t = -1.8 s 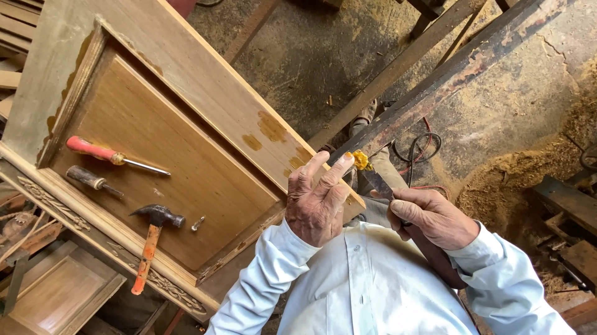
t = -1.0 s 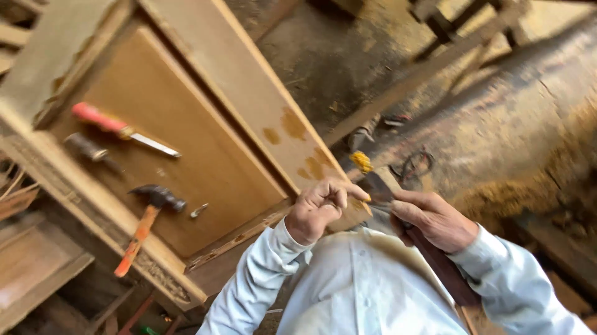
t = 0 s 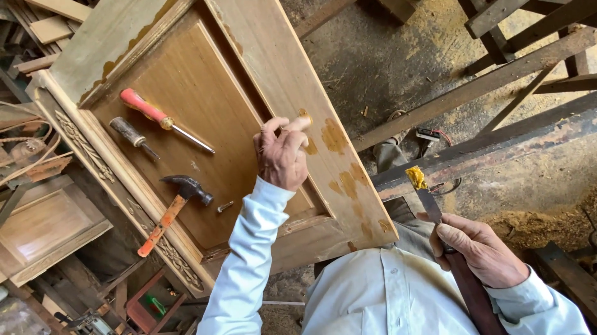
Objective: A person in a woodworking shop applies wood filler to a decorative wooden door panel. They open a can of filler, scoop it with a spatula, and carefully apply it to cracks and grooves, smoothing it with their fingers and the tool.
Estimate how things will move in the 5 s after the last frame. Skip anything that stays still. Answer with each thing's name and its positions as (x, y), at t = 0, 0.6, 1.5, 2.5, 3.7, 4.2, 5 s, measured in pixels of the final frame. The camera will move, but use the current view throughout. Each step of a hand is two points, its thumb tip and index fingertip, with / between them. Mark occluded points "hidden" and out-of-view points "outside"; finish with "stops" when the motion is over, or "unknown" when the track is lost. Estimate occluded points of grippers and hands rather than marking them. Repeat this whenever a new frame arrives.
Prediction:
putty knife with dark red handle: (451, 249) (455, 245) (456, 240) (454, 235) (456, 221) stops
left hand: (290, 147)/(302, 145) (276, 141)/(284, 143) (269, 129)/(277, 132) (287, 106)/(294, 115) (273, 94)/(283, 90) (267, 90)/(280, 76) (278, 96)/(286, 87)
right hand: (440, 228)/(422, 231) (444, 222)/(434, 236) (446, 221)/(435, 236) (446, 217)/(422, 206) (451, 204)/(425, 192) stops

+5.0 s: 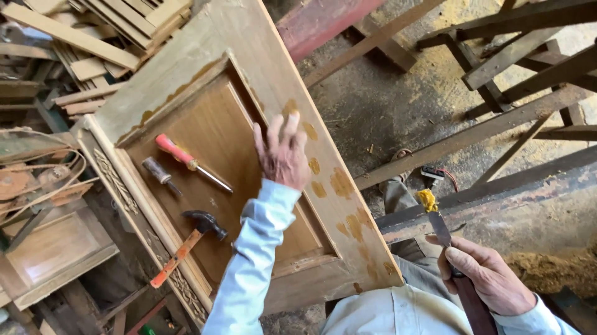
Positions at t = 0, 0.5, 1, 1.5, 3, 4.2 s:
putty knife with dark red handle: (455, 268) (457, 275) (447, 278) (445, 274) (449, 256) outside
left hand: (290, 148)/(297, 142) (273, 180)/(287, 163) (298, 195)/(309, 194) (285, 159)/(289, 130) (277, 134)/(284, 126) (314, 220)/(324, 224)
right hand: (449, 253)/(426, 239) (449, 256)/(426, 242) (440, 261)/(417, 248) (439, 258)/(416, 247) (442, 241)/(420, 232) (440, 332)/(420, 310)

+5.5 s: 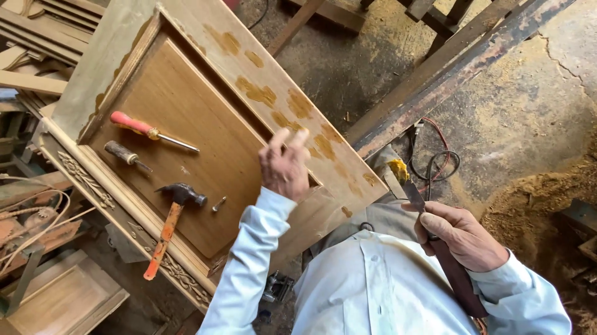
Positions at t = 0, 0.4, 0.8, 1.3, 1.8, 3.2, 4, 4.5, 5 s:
putty knife with dark red handle: (433, 234) (433, 231) (434, 231) (436, 229) (445, 237) (476, 274) (367, 330) outside (378, 330)
left hand: (297, 147)/(304, 141) (295, 157)/(302, 150) (287, 152)/(297, 152) (289, 152)/(297, 135) (297, 152)/(304, 152) (268, 288)/(239, 291) outside outside/(262, 312) (275, 294)/(278, 295)
right hand: (424, 218)/(403, 210) (425, 214)/(404, 207) (425, 213)/(404, 206) (428, 212)/(408, 204) (438, 220)/(419, 211) (463, 262)/(442, 244) (352, 325)/(345, 317) (353, 324)/(344, 315) (364, 316)/(355, 306)

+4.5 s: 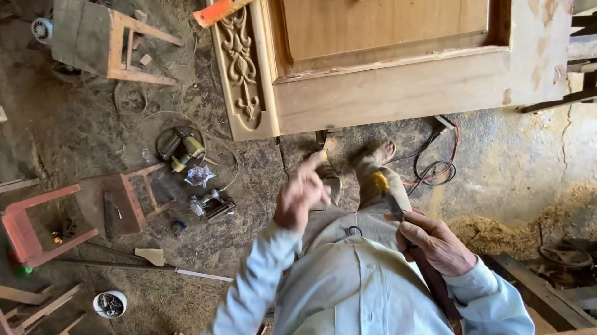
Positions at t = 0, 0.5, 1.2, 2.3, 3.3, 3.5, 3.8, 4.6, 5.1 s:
putty knife with dark red handle: (413, 244) (430, 240) (435, 230) (453, 218) (328, 146) (343, 175) (340, 184) (302, 173) (295, 188)
left hand: (318, 188)/(324, 159) (329, 156)/(328, 161) (323, 154)/(323, 156) (359, 174)/(353, 170) (223, 32)/(214, 10) outside (230, 48)/(251, 34) (241, 43)/(261, 40) (239, 38)/(263, 29)
right hand: (403, 225)/(383, 218) (423, 221)/(403, 213) (428, 213)/(408, 205) (448, 200)/(427, 191) (337, 127)/(332, 114) (354, 159)/(350, 147) (352, 172)/(348, 161) (315, 161)/(314, 152) (309, 178)/(308, 165)

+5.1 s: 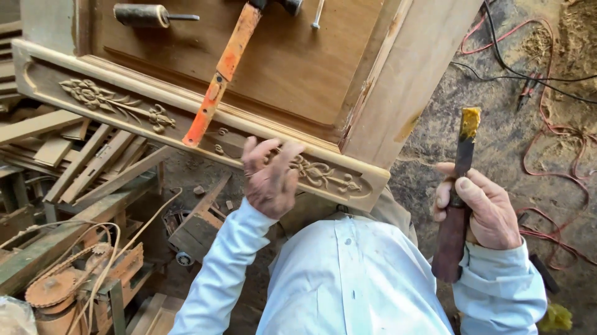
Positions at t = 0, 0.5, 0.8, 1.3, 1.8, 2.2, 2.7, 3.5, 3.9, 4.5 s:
putty knife with dark red handle: (458, 195) (461, 199) (467, 189) (469, 164) (401, 253) (393, 263) (361, 268) (381, 265) stops
left hand: (293, 167)/(300, 145) (289, 153)/(289, 131) (303, 173)/(302, 154) (280, 207)/(281, 185) (302, 212)/(310, 207) (310, 235)/(320, 228) (335, 247)/(341, 245) (310, 225)/(315, 221) (314, 218)/(325, 213) (320, 223)/(331, 212)
right hand: (460, 178)/(437, 165) (464, 182)/(442, 171) (470, 174)/(446, 164) (469, 151)/(446, 140) (406, 241)/(393, 222) (393, 248)/(381, 231) (354, 250)/(343, 258) (380, 250)/(368, 237) stops

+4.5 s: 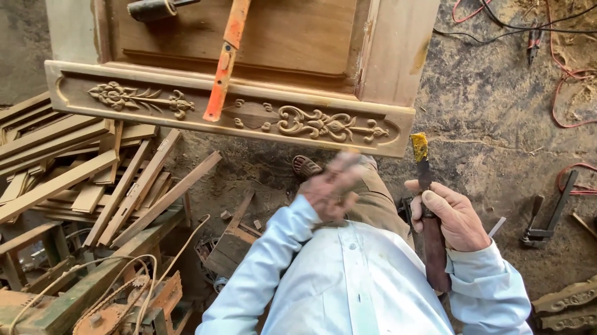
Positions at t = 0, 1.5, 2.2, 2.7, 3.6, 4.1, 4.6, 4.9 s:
putty knife with dark red handle: (429, 211) (251, 83) (253, 87) (255, 78) (163, 94) (177, 106) (137, 124) (131, 130)
left hand: (354, 192)/(363, 172) (170, 160)/(176, 153) (156, 148)/(166, 147) (181, 121)/(179, 98) (44, 103)/(34, 71) (45, 75)/(63, 44) (101, 5)/outside outside
right hand: (425, 193)/(409, 186) (240, 68)/(242, 75) (244, 73)/(243, 80) (247, 62)/(242, 67) (159, 73)/(165, 75) (177, 88)/(179, 81) (142, 110)/(154, 98) (134, 122)/(146, 108)

